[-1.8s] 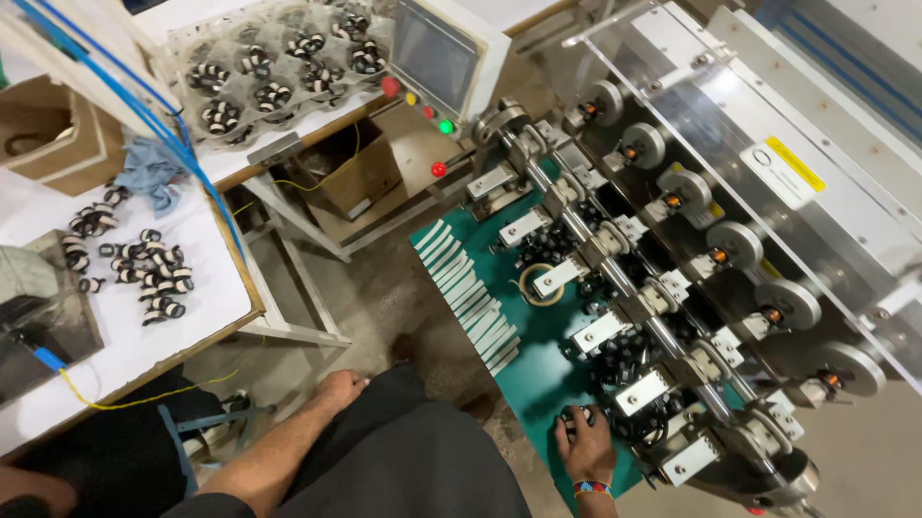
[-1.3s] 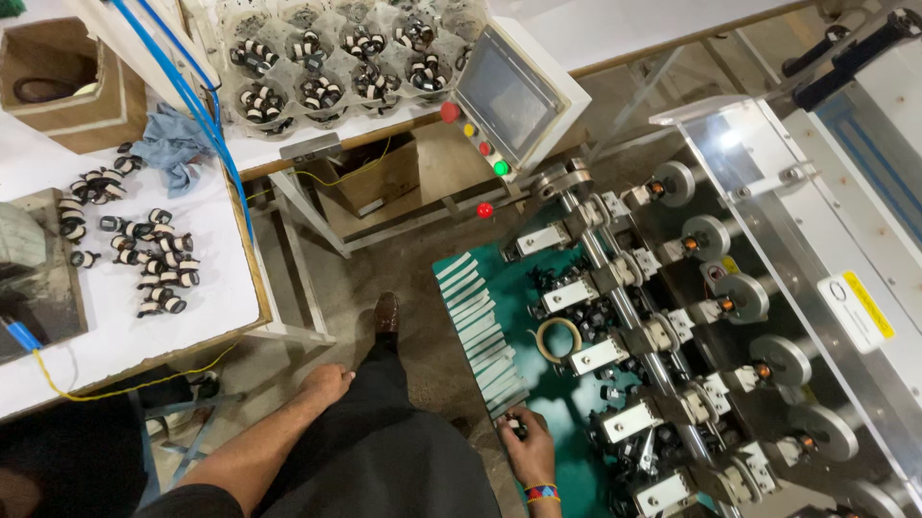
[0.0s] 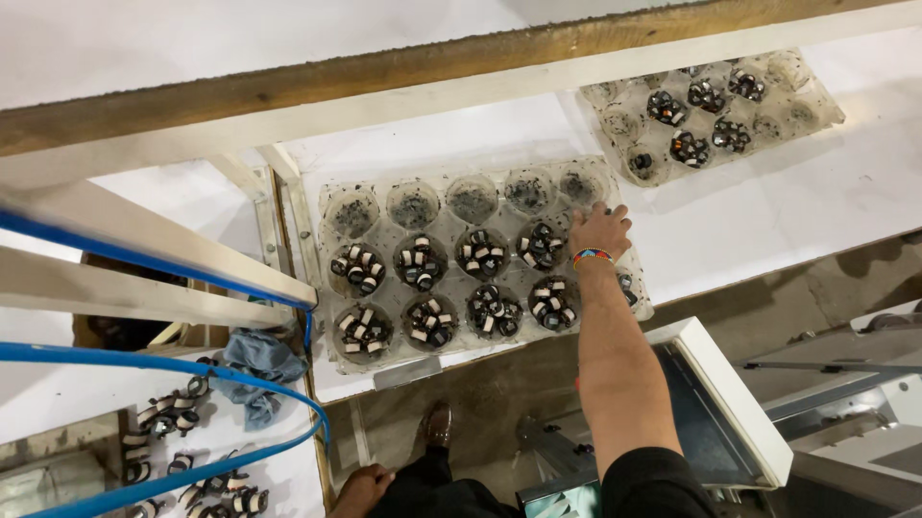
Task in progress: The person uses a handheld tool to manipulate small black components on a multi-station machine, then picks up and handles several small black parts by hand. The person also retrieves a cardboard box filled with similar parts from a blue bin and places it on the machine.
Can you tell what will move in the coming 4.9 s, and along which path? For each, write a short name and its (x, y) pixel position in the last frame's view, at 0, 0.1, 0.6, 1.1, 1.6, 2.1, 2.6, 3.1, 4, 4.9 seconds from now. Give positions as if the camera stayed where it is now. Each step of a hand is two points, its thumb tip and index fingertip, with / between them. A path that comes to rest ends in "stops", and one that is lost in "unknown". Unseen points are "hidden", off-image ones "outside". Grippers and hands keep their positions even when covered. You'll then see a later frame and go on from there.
left hand: (401, 469)/(391, 473) (401, 468)/(391, 470) (416, 459)/(398, 465) (460, 487)/(441, 475) outside outside outside outside outside outside
right hand: (576, 214)/(598, 211) (575, 218)/(596, 217) (496, 368)/(510, 343) outside outside outside outside outside outside outside

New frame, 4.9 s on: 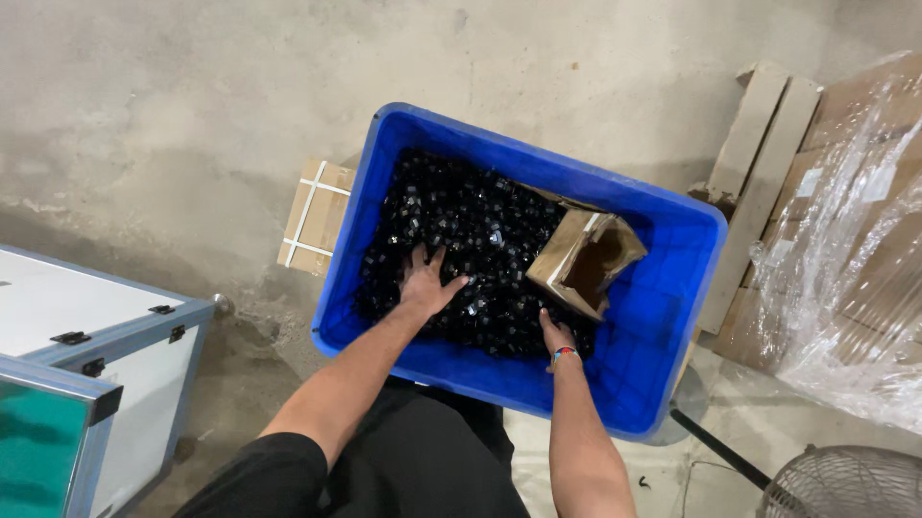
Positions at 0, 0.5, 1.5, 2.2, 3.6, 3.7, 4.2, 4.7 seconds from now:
left hand: (465, 282)/(442, 246) (488, 304)/(457, 274) (500, 307)/(478, 294) (512, 307)/(482, 309) (475, 244)/(468, 243) (467, 278)/(438, 257) (506, 313)/(479, 276) (517, 310)/(493, 284)
right hand: (537, 301)/(551, 313) (497, 286)/(524, 304) (506, 295)/(495, 304) (514, 297)/(499, 300) (548, 317)/(552, 327) (545, 304)/(551, 325) (521, 273)/(490, 288) (515, 287)/(491, 305)

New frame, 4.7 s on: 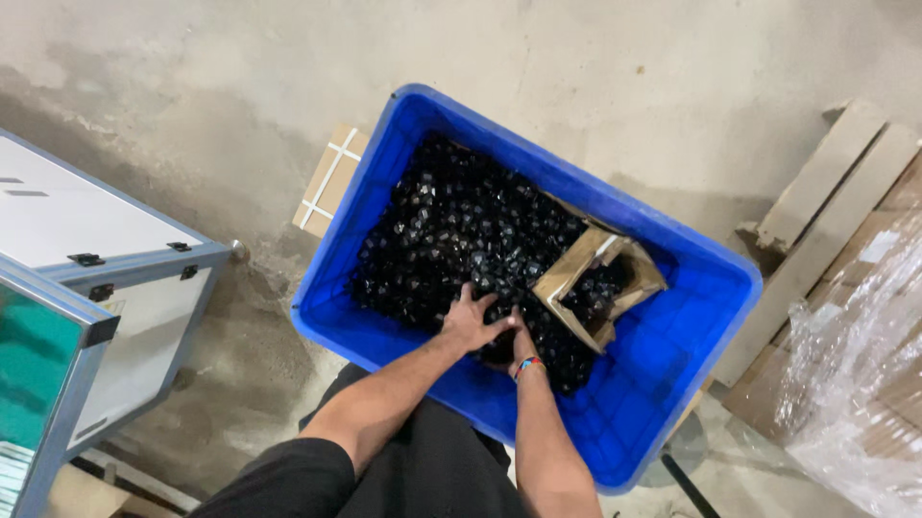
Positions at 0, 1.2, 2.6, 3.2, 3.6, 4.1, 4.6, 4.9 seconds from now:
handful of small black parts: (498, 305) (584, 305) hidden hidden hidden hidden hidden hidden
handful of small black parts: hidden hidden hidden (519, 318) (577, 316) hidden hidden hidden
left hand: (513, 323)/(496, 291) (612, 327)/(590, 291) (526, 307)/(514, 273) (528, 313)/(519, 293) (586, 333)/(582, 305) (531, 274)/(527, 269) (505, 322)/(475, 304) (512, 318)/(488, 306)
right hand: (517, 299)/(490, 311) (616, 302)/(585, 294) (534, 280)/(530, 287) (536, 299)/(526, 300) (598, 323)/(587, 312) (628, 311)/(627, 307) (509, 314)/(522, 322) (507, 302)/(512, 312)

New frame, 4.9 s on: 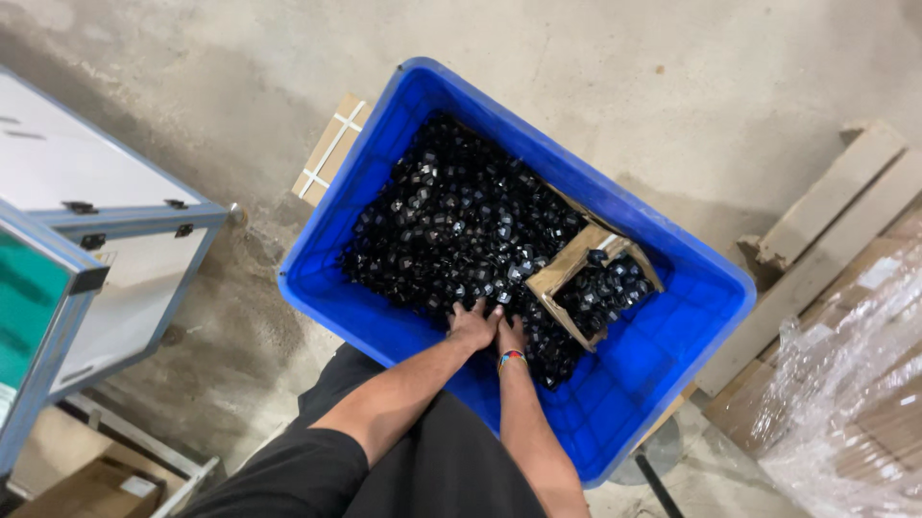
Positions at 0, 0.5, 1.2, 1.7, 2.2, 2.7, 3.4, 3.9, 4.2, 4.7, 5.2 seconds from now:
small open cardboard box: (595, 285) (595, 285) (599, 284) (576, 298) (529, 335) (321, 360) (87, 371) (49, 349) (1, 351) outside (2, 335)
left hand: (502, 307)/(480, 293) (515, 307)/(512, 300) (567, 290)/(550, 268) (526, 287)/(527, 277) (441, 357)/(446, 339) (205, 464)/(169, 377) outside/(10, 380) outside/(13, 335) outside outside outside/(7, 344)
right hand: (498, 291)/(503, 302) (516, 299)/(500, 295) (603, 326)/(615, 323) (617, 338)/(590, 325) (566, 337)/(539, 311) (415, 328)/(389, 305) (133, 326)/(133, 309) (93, 313)/(103, 313) outside/(29, 331) outside/(22, 324) outside/(43, 313)

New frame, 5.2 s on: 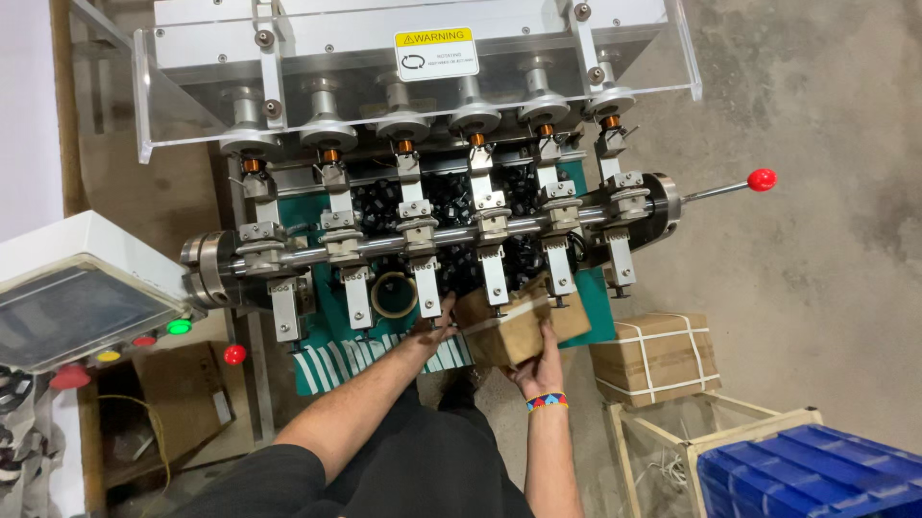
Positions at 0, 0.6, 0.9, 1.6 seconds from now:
small open cardboard box: (520, 319) (492, 310) (486, 303) (522, 318)
left hand: (453, 294)/(455, 295) (393, 317)/(389, 291) (394, 322)/(383, 309) (448, 319)/(448, 302)
right hand: (552, 324)/(534, 319) (497, 315)/(503, 320) (495, 314)/(505, 316) (538, 325)/(553, 332)

